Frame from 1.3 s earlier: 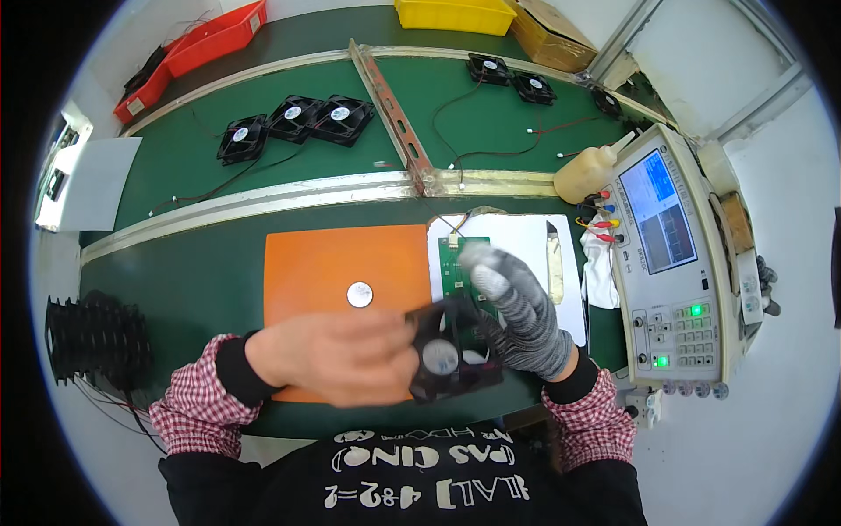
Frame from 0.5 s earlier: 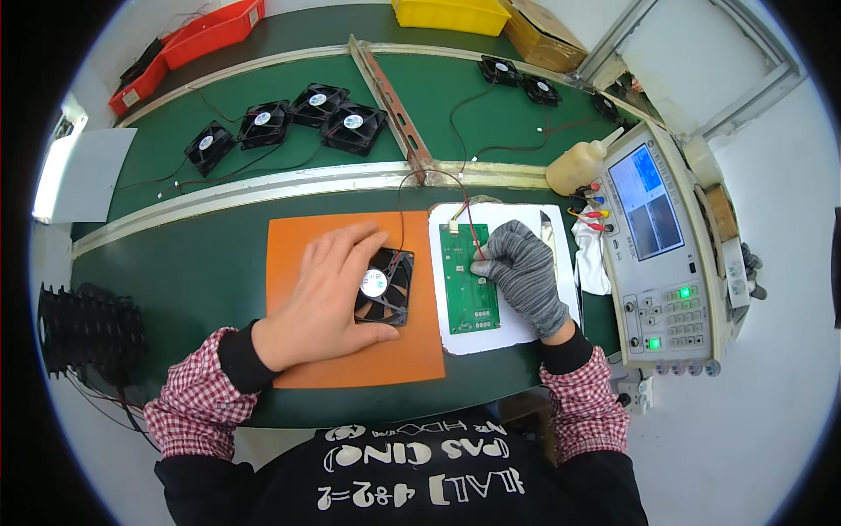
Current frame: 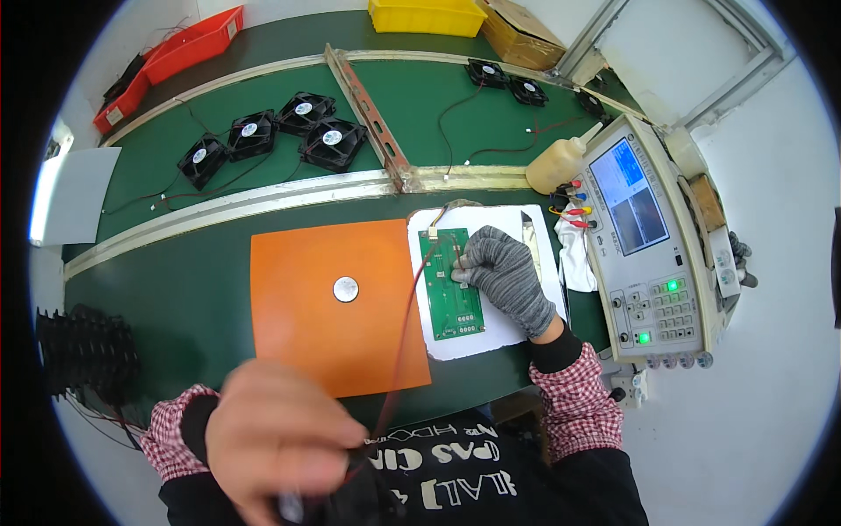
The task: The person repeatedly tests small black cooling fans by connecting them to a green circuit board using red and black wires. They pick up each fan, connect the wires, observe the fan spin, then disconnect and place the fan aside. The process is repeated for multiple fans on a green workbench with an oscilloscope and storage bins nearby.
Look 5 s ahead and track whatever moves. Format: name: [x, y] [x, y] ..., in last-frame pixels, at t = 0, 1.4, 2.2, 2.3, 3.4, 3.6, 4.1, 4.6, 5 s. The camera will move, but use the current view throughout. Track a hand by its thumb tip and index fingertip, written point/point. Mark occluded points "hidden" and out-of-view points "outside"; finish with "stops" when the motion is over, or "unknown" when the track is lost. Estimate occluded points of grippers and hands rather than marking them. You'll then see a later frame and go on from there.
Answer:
small black cooling fan: [335, 500] [491, 77] stops
small black cooling fan: [332, 143] [473, 366] [345, 308] [347, 308] [329, 440] [394, 321] [460, 79] stops
small black cooling fan: [305, 113] [305, 113] [305, 113] [305, 113] [305, 113] [305, 113] [339, 127] [334, 197] [336, 294]
left hand: outside/[347, 471] [430, 390]/[474, 388] [335, 315]/[340, 243] [345, 332]/[350, 251] [317, 482]/[314, 403] [401, 360]/[349, 274] [353, 147]/[345, 95] [297, 330]/[329, 316] [314, 290]/[352, 273]
right hand: [456, 278]/[462, 265] [443, 292]/[444, 252] [453, 276]/[458, 263] [453, 276]/[458, 263] [452, 277]/[458, 264] [449, 275]/[455, 263] [464, 258]/[474, 231] [462, 301]/[452, 292] [457, 268]/[457, 259]

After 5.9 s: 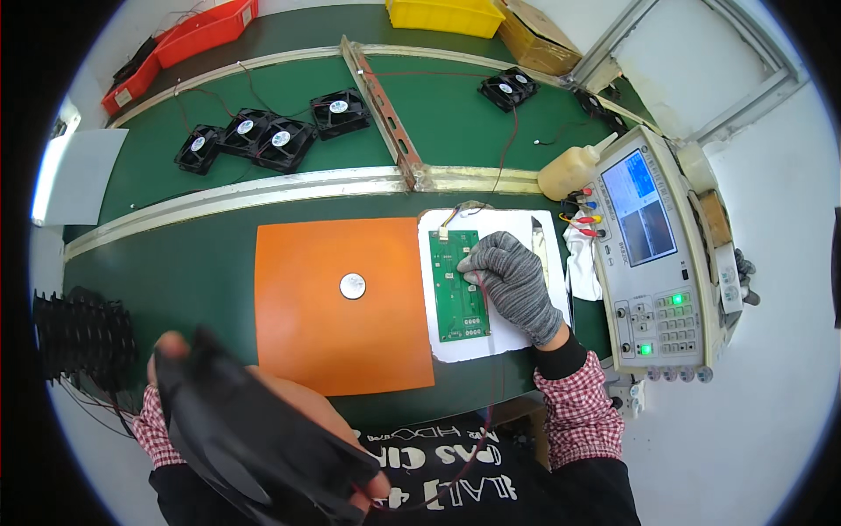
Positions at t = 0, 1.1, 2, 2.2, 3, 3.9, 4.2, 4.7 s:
small black cooling fan: [256, 441] [473, 81] stops
small black cooling fan: [340, 112] [441, 225] [363, 284] [370, 281] [277, 439] [496, 86] stops
small black cooling fan: [284, 143] [284, 143] [284, 143] [284, 143] [284, 143] [501, 269] [216, 135] [369, 288]
left hand: [263, 485]/[380, 451] [428, 246]/[462, 204] [344, 289]/[348, 227] [375, 324]/[371, 238] [322, 413]/[329, 377] [467, 301]/[502, 205] [224, 112]/[210, 109] [375, 322]/[370, 245]
right hand: [470, 278]/[466, 267] [483, 266]/[517, 216] [473, 276]/[483, 271] [471, 279]/[477, 269] [467, 280]/[474, 269] [462, 360]/[444, 321] [478, 376]/[471, 365] [477, 270]/[471, 260]

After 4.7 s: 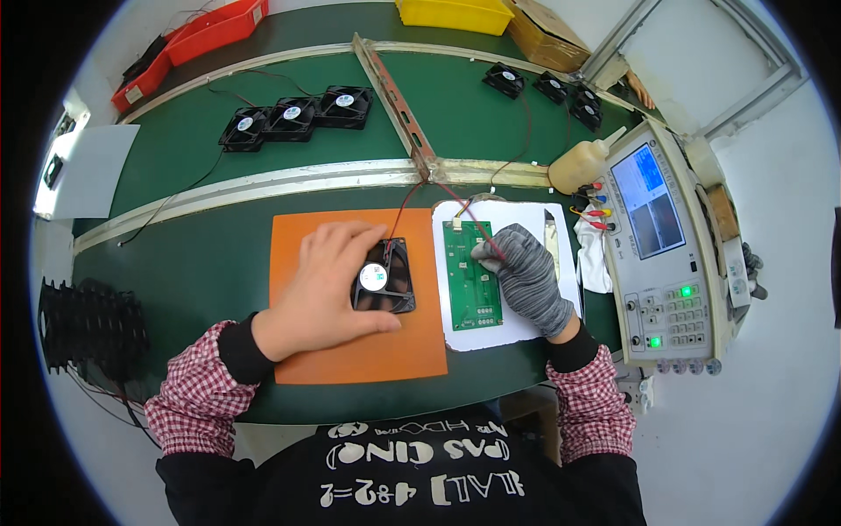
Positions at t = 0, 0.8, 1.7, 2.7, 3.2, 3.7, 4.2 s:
small black cooling fan: [380, 276] [299, 435] [582, 86] stops
small black cooling fan: [344, 107] [344, 107] [399, 134] [371, 272] [406, 460] [328, 428] [490, 113]
left hand: [385, 312]/[380, 234] [305, 500]/[400, 400] [404, 168]/[398, 111] [360, 296]/[367, 222] [370, 455]/[359, 452] [312, 486]/[398, 385] [444, 174]/[458, 68]
right hand: [486, 260]/[480, 250] [482, 265]/[478, 257] [503, 249]/[521, 219] [477, 266]/[485, 257] [472, 268]/[478, 258] [475, 269]/[482, 258] [478, 265]/[486, 258]

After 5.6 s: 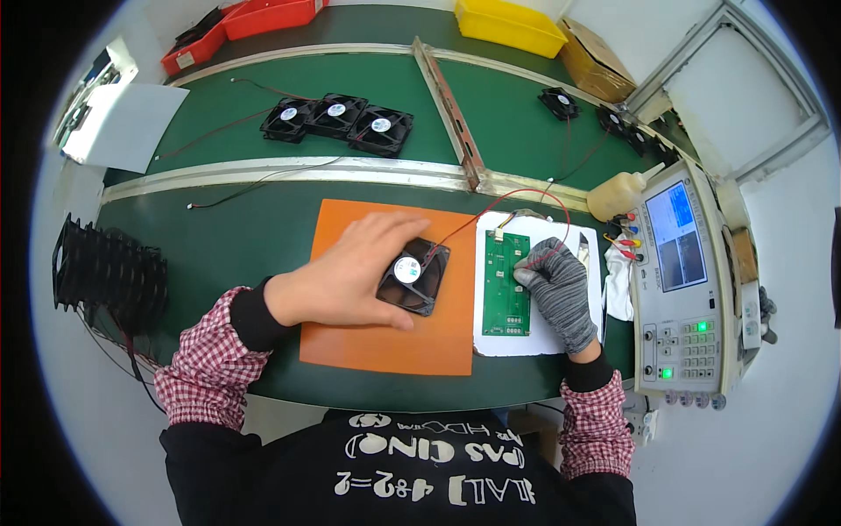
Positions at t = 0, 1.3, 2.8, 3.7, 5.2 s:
small black cooling fan: [411, 274] [504, 311] [661, 136] stops
small black cooling fan: [381, 130] [381, 130] [413, 270] [307, 399] [617, 118]
small black cooling fan: [336, 114] [336, 114] [336, 114] [336, 114] [332, 171]
left hand: [407, 300]/[426, 229] [506, 283]/[541, 217] [416, 311]/[432, 229] [360, 475]/[430, 386] [327, 196]/[369, 169]

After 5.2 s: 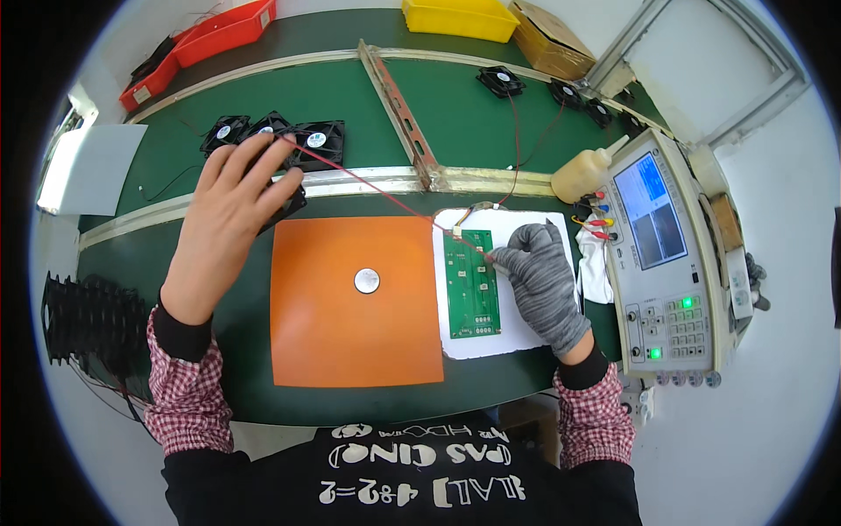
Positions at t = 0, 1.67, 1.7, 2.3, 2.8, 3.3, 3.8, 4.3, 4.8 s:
small black cooling fan: [273, 197] [302, 457] [305, 447] [500, 363] [553, 88] stops
small black cooling fan: [317, 143] [317, 143] [317, 143] [317, 143] [375, 148] [273, 180] [375, 290] [357, 496] [292, 469]
left hand: [272, 224]/[307, 191] [325, 457]/[340, 397] [330, 461]/[349, 396] [387, 391]/[335, 305] [378, 190]/[402, 125] [274, 233]/[312, 206] [359, 292]/[372, 227] [330, 480]/[312, 437] [276, 475]/[318, 445]
right hand: [500, 270]/[492, 258] [473, 278]/[467, 271] [474, 277]/[468, 271] [473, 276]/[472, 270] [483, 266]/[496, 228] [491, 268]/[485, 255] [484, 274]/[487, 268] [471, 275]/[481, 267] [471, 276]/[480, 270]

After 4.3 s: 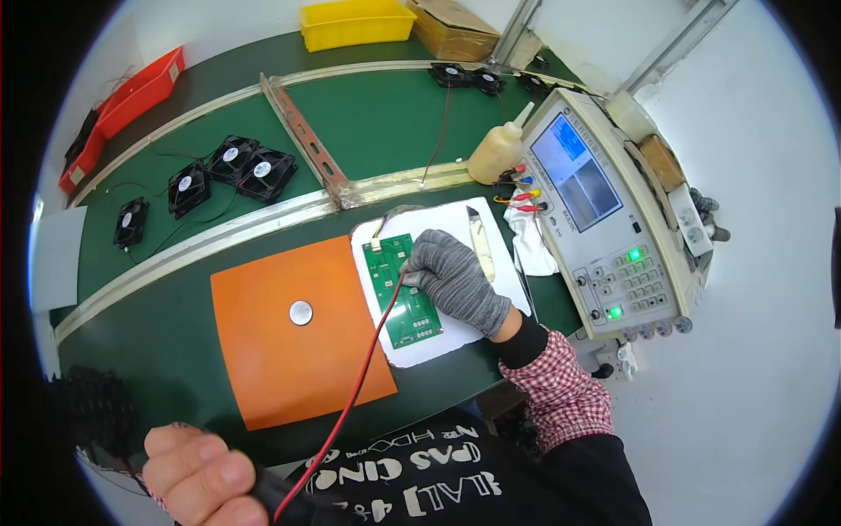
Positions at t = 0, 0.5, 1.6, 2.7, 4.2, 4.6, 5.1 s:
small black cooling fan: [289, 506] [222, 481] [464, 79] stops
small black cooling fan: [265, 174] [265, 174] [377, 378] [302, 323] [422, 77] stops
small black cooling fan: [233, 158] [233, 158] [233, 158] [233, 158] [334, 204] [180, 225] [205, 240]
left hand: [298, 501]/[259, 462] [244, 500]/[272, 468] [320, 391]/[316, 388] [337, 353]/[322, 283] [352, 244]/[347, 175] [213, 262]/[199, 205] [221, 276]/[215, 245]
right hand: [409, 281]/[416, 271] [409, 281]/[416, 274] [410, 304]/[386, 286] [416, 286]/[416, 270] [421, 266]/[428, 222] [429, 262]/[423, 235] [429, 263]/[418, 252]

